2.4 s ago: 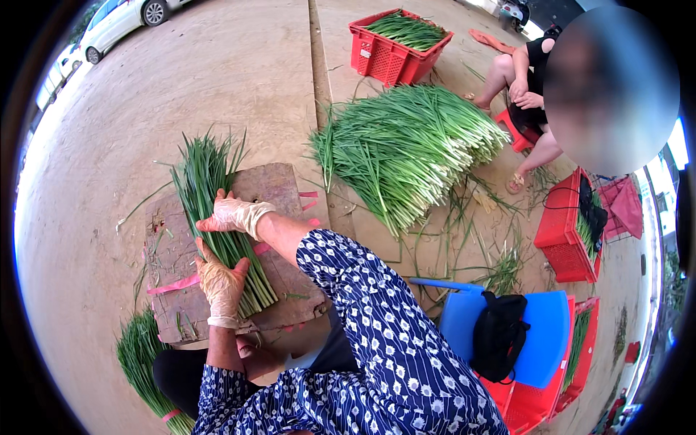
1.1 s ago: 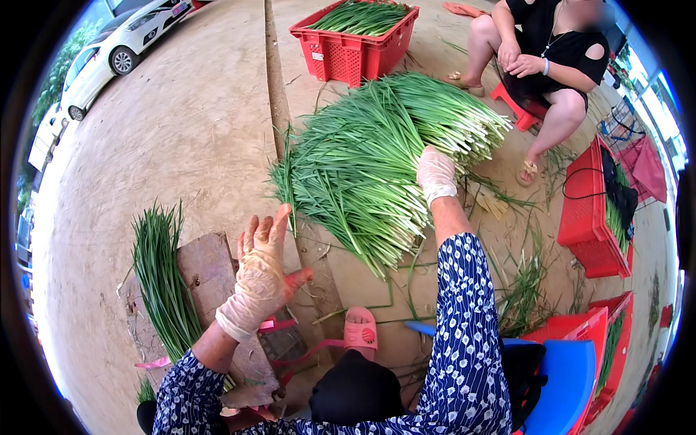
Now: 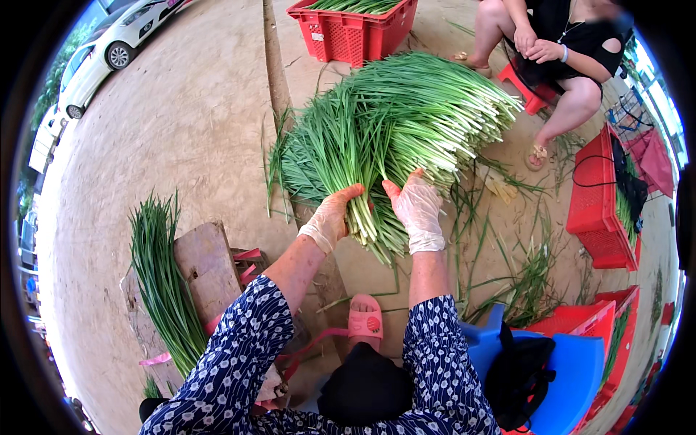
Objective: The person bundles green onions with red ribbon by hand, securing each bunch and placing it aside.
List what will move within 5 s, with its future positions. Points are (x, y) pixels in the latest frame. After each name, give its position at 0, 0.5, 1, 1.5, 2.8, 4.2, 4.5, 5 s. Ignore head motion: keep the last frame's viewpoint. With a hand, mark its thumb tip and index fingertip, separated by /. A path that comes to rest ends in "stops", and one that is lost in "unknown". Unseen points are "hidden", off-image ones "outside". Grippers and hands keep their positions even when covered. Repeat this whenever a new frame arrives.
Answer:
large bundle of green onions: (165, 288) (165, 288) (165, 288) (165, 288) (165, 288) (182, 299) (186, 293) (176, 296)
handful of green onions: (348, 163) (338, 171) (311, 192) (294, 207) (136, 275) hidden hidden hidden
left hand: (359, 186)/(361, 190) (351, 207)/(356, 210) (315, 239)/(320, 241) (296, 271)/(293, 261) (201, 324)/(174, 273) (184, 323)/(158, 311) (208, 320)/(157, 315) (192, 323)/(150, 312)
right hand: (388, 183)/(423, 173) (337, 238)/(352, 232) (348, 206)/(330, 216) (308, 234)/(276, 220) (173, 351)/(155, 313) (174, 295)/(179, 277) (196, 295)/(212, 246) (171, 323)/(187, 291)

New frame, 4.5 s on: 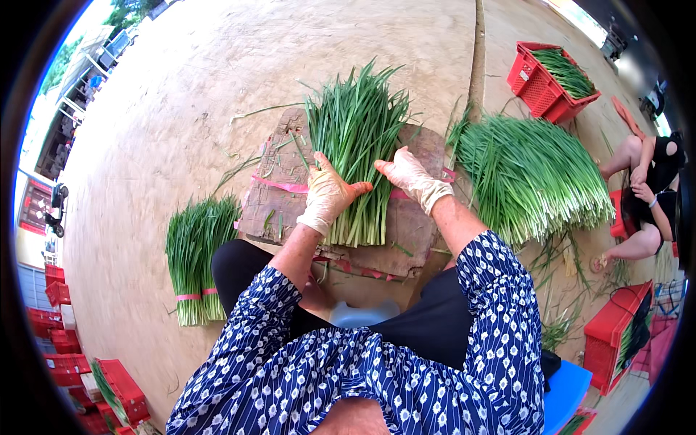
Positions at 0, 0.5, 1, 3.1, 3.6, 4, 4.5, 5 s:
large bundle of green onions: (357, 158) (342, 154) (345, 156) (333, 143) stops
handful of green onions: hidden hidden hidden (536, 170) (508, 173) (506, 179) (506, 177) (506, 185)
left hand: (369, 188)/(313, 152) (347, 181)/(305, 146) (347, 170)/(326, 116) (519, 195)/(511, 198) (504, 195)/(507, 203) (493, 193)/(495, 200) (499, 195)/(501, 203) (492, 217)/(496, 197)
right hand: (375, 164)/(411, 145) (342, 165)/(362, 157) (487, 231)/(513, 228) (544, 196)/(546, 196) (488, 215)/(507, 211) (495, 211)/(503, 211) (473, 200)/(502, 204) (488, 222)/(481, 201)

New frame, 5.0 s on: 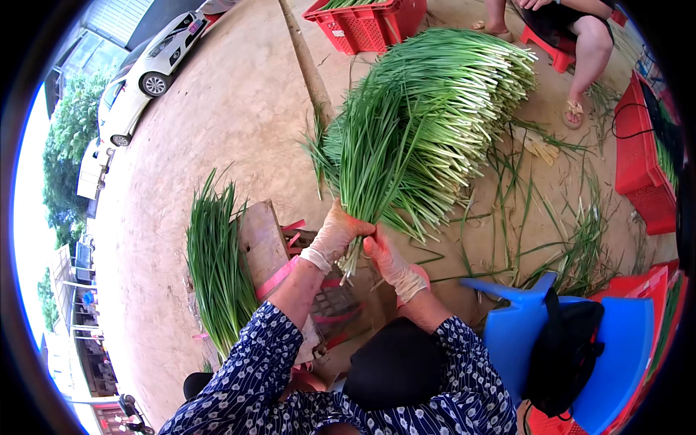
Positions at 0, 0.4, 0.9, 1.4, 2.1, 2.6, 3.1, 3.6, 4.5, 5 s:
large bundle of green onions: (220, 270) (220, 270) (220, 270) (220, 270) (220, 270) (236, 269) (240, 267) (238, 270) (230, 267) (228, 267)
handful of green onions: (368, 174) (331, 222) (186, 222) (179, 235) (177, 274) hidden hidden hidden hidden hidden
red ribbon: (276, 278) (276, 278) (276, 278) (276, 278) (276, 278) (276, 278) (276, 278) (276, 278) (275, 277) (235, 311)
left hand: (378, 223)/(371, 195) (344, 292)/(332, 239) (245, 294)/(212, 244) (245, 283)/(217, 251) (188, 294)/(181, 264) (224, 283)/(205, 278) (208, 296)/(217, 298) (254, 295)/(215, 291) stops
right hand: (369, 238)/(366, 208) (359, 193)/(333, 191) (183, 255)/(179, 213) (211, 293)/(189, 252) (170, 274)/(168, 262) (215, 261)/(218, 256) (217, 256)/(233, 224) (208, 257)/(228, 230) (300, 257)/(297, 249) (241, 296)/(236, 289)

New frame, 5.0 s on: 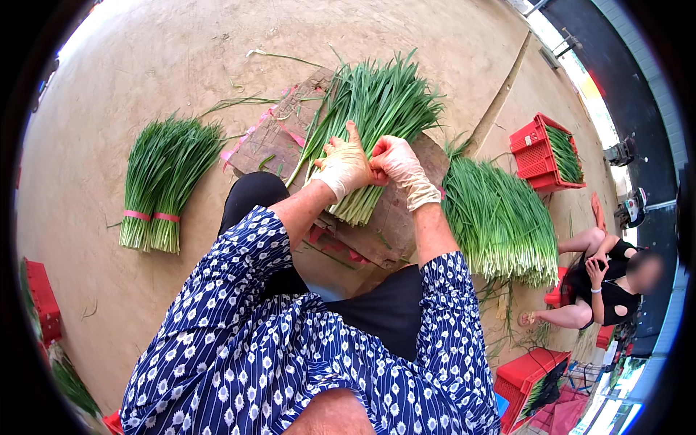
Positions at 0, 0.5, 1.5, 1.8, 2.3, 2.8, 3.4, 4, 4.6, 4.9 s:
large bundle of green onions: (372, 133) (370, 133) (362, 137) (362, 137) (362, 137) (362, 137) (362, 137) (374, 135) (376, 120) (408, 148)
red ribbon: (380, 177) (377, 156) (376, 151) (383, 152) (379, 155) (373, 152) (374, 152) (382, 144) (364, 133) (349, 143)
left hand: (385, 182)/(348, 122) (387, 166)/(349, 124) (331, 183)/(317, 175) (334, 203)/(321, 202) (324, 157)/(314, 154) (283, 129)/(283, 127) (284, 137)/(282, 139) (360, 135)/(358, 134) (345, 131)/(344, 128) (340, 141)/(340, 132)
right hand: (371, 165)/(375, 158) (383, 149)/(377, 147) (366, 159)/(369, 153) (370, 159)/(374, 158) (371, 165)/(374, 161) (367, 166)/(370, 162) (368, 166)/(372, 162) (370, 156)/(373, 157) (358, 132)/(361, 139) (364, 134)/(366, 140)

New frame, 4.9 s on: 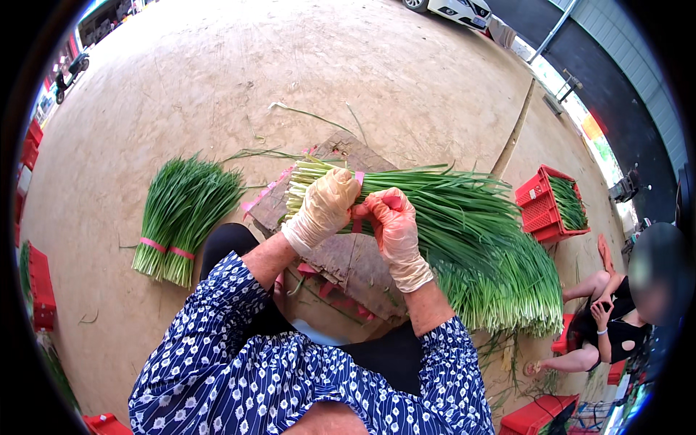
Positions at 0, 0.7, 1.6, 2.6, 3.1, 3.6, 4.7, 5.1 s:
large bundle of green onions: (413, 209) (397, 236) (391, 230) (396, 244) (394, 240) (398, 242) stops
red ribbon: (358, 207) (357, 231) (382, 225) (366, 234) stops
single green onion leaf: hidden hidden hidden hidden hidden hidden (315, 145) (268, 102)
left hand: (352, 202)/(352, 194) (366, 210)/(359, 209) (296, 141)/(307, 147) (335, 184)/(331, 167) (334, 197)/(333, 183) (343, 207)/(340, 199) (267, 100)/(269, 100) (287, 117)/(278, 116)
right hand: (373, 196)/(374, 202) (360, 213)/(362, 213) (384, 209)/(388, 209) (363, 221)/(369, 221) (361, 223)/(369, 224) stops

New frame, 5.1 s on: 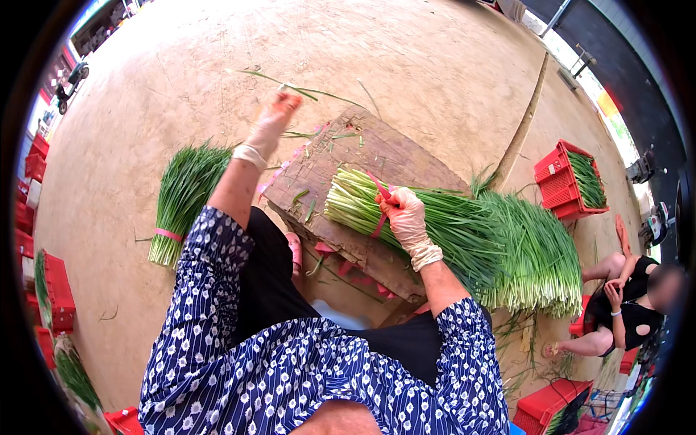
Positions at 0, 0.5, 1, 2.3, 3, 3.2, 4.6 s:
red ribbon: (384, 210) (379, 210) (388, 203) (404, 201) (391, 204) (392, 200) (379, 210)
single green onion leaf: (277, 82) (282, 120) stops
left hand: (298, 94)/(289, 94) (360, 177)/(350, 174) (359, 159)/(345, 155) (367, 129)/(361, 120) (389, 200)/(378, 200) (380, 221)/(374, 221) (349, 168)/(344, 158)
right hand: (381, 205)/(388, 204) (377, 215)/(384, 215) (384, 192)/(392, 196) (401, 184)/(405, 187) (394, 190)/(398, 188) (397, 192)/(398, 179) (390, 194)/(393, 184)

